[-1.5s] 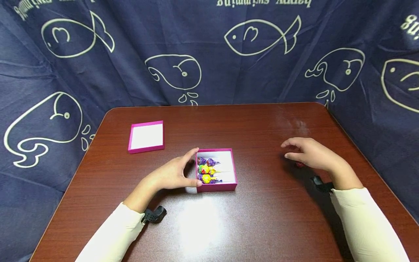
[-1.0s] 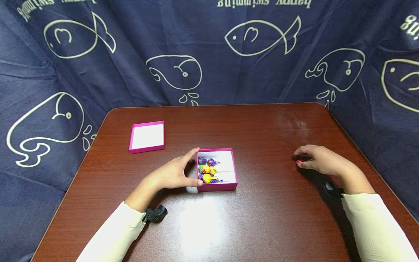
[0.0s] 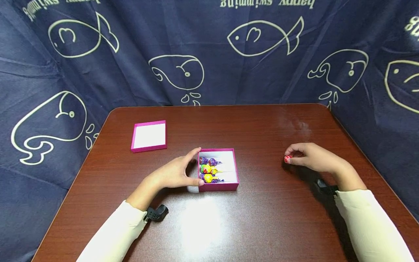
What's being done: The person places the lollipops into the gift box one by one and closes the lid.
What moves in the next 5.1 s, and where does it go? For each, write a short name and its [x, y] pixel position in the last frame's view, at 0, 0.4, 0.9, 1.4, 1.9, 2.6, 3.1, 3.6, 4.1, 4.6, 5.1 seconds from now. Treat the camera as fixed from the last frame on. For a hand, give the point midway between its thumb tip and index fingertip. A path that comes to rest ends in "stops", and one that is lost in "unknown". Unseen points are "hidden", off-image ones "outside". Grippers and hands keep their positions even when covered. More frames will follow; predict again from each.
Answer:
red lollipop: [287, 159] [266, 153] [237, 147] [213, 145] [206, 157] [206, 157] [206, 161] stops
left hand: [205, 165] [205, 165] [205, 165] [205, 165] [204, 165] [205, 165] [205, 165] [205, 165] [205, 165] [197, 156] [149, 126]
right hand: [290, 161] [269, 155] [242, 150] [218, 148] [210, 159] [211, 162] [211, 162] [217, 159] [221, 158] [209, 138] [180, 122]

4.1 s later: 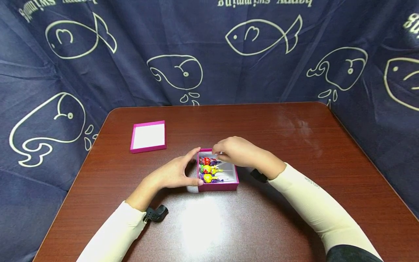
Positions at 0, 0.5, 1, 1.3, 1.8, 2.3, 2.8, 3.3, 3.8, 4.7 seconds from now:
pink gift box lid: [148, 136] [148, 136] [148, 136] [148, 136] [148, 136] [148, 134] [160, 112] [189, 102] [203, 108] [216, 128]
left hand: [205, 165] [197, 156] [148, 126] [131, 124] [131, 130] [140, 128] [153, 107] [175, 95] [191, 103] [203, 128]
right hand: [220, 158] [208, 138] [179, 122] [170, 120] [165, 129] [164, 129] [177, 109] [210, 94] [225, 98] [235, 130]

